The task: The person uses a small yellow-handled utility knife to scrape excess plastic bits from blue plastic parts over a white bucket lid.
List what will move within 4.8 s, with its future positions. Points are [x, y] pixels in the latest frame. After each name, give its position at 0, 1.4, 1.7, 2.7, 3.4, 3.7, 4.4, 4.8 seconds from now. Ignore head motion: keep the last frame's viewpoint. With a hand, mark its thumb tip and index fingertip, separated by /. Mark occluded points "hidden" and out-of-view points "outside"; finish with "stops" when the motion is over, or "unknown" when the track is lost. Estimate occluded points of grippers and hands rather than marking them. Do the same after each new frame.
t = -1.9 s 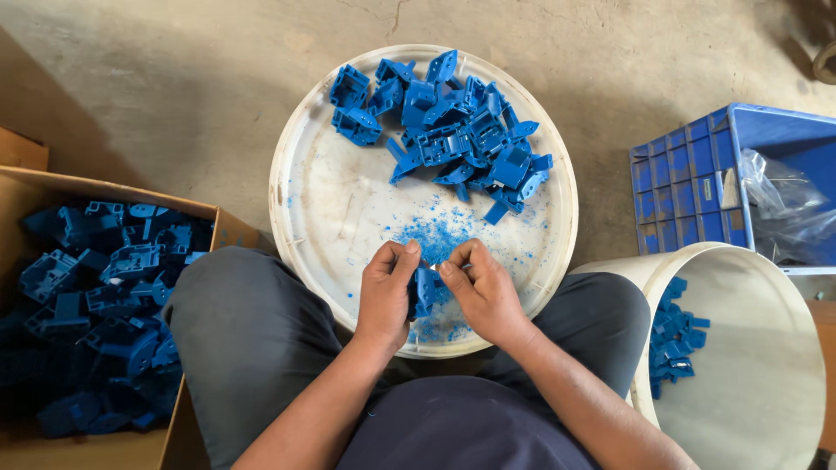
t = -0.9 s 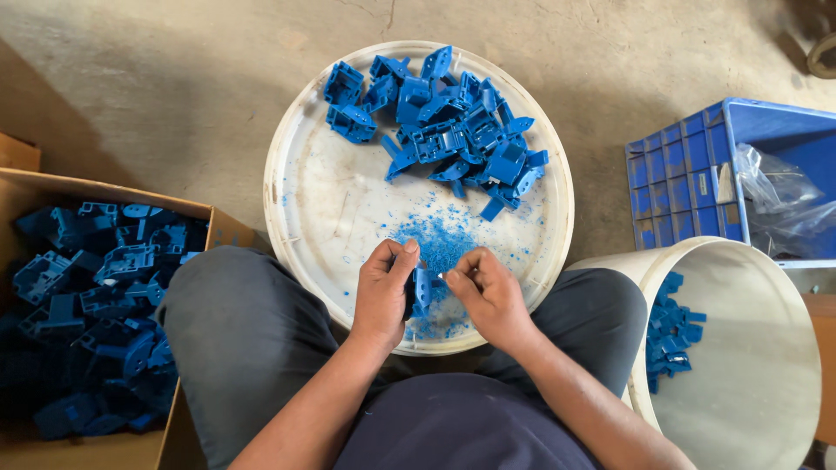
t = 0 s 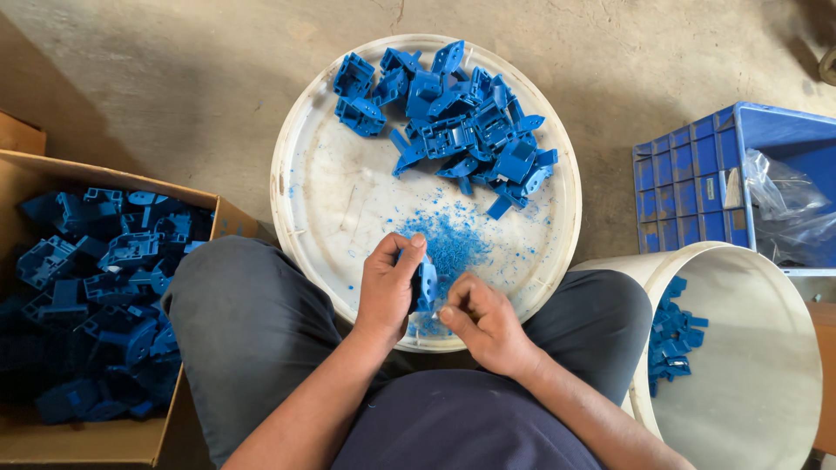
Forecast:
blue plastic part: [426, 285] [426, 282] [427, 283] [434, 305] [420, 302] [427, 254] [452, 239] [455, 245]
yellow-handled utility knife: [439, 315] [460, 290] [459, 294] [475, 313] [473, 306] [464, 254] [477, 257] [490, 259]
left hand: [420, 241]/[417, 261] [418, 235]/[416, 260] [421, 238]/[417, 263] [427, 252]/[422, 277] [417, 258]/[416, 282] [435, 244]/[422, 242] [430, 200]/[431, 199] [445, 202]/[452, 218]
right hand: [443, 309]/[455, 304] [420, 313]/[445, 286] [418, 315]/[443, 291] [443, 325]/[455, 310] [456, 319]/[452, 303] [420, 273]/[431, 261] [433, 245]/[434, 235] [458, 281]/[482, 247]

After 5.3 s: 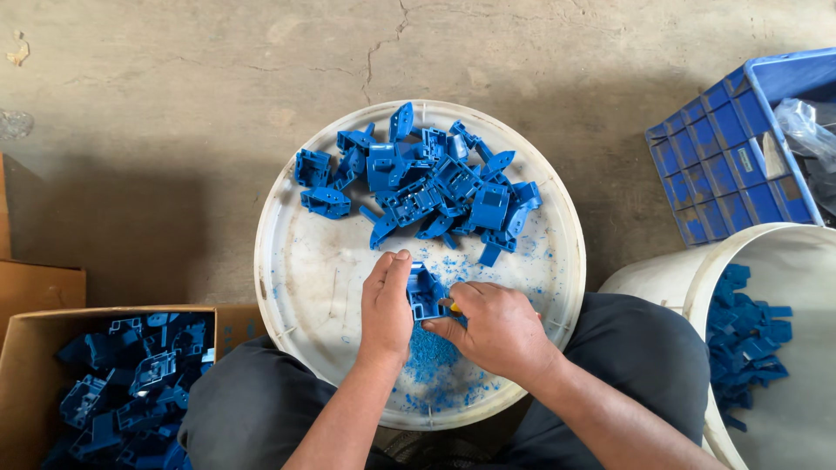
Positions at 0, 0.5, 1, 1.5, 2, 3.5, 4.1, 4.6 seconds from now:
blue plastic part: [423, 292] [422, 291] [425, 282] [440, 279] [438, 280] [423, 292] [449, 299] [442, 301]
yellow-handled utility knife: [453, 305] [457, 326] [464, 294] [468, 275] [464, 279] [480, 320] [460, 322] [441, 333]
left hand: [403, 256]/[406, 281] [401, 254]/[409, 274] [417, 286]/[406, 274] [395, 307]/[386, 298] [388, 313]/[379, 303] [410, 266]/[413, 260] [441, 275]/[436, 271] [430, 278]/[428, 271]
right hand: [426, 330]/[460, 311] [425, 344]/[468, 335] [428, 273]/[439, 266] [451, 279]/[451, 262] [449, 278]/[451, 264] [475, 319]/[463, 313] [464, 334]/[464, 327] [449, 346]/[442, 354]

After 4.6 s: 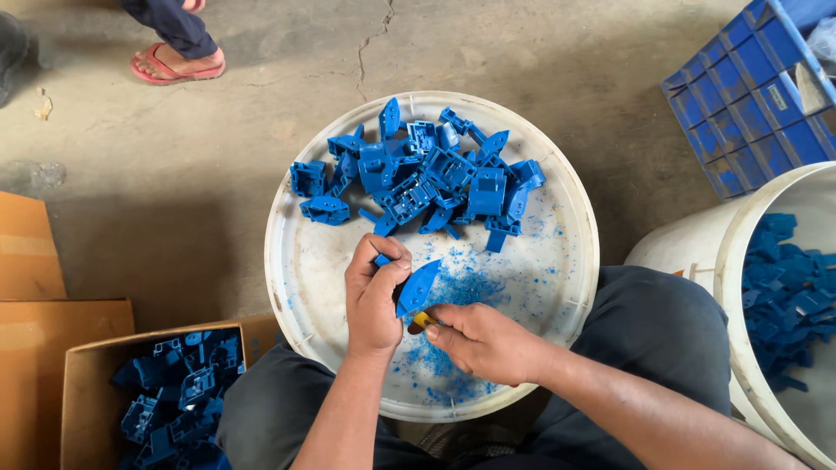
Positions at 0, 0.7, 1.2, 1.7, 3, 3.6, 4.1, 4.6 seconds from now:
blue plastic part: [415, 289] [413, 286] [442, 290] [459, 290] [434, 285] [424, 283] [445, 278] [410, 286]
yellow-handled utility knife: [423, 320] [432, 298] [469, 295] [493, 293] [453, 301] [481, 307] [483, 280] [484, 261]
left hand: [401, 267]/[398, 261] [400, 267]/[395, 260] [429, 272]/[424, 263] [451, 266]/[444, 260] [419, 264]/[415, 272] [407, 268]/[406, 278] [425, 268]/[439, 261] [444, 295]/[422, 274]
right hand: [430, 332]/[427, 341] [439, 317]/[438, 300] unknown

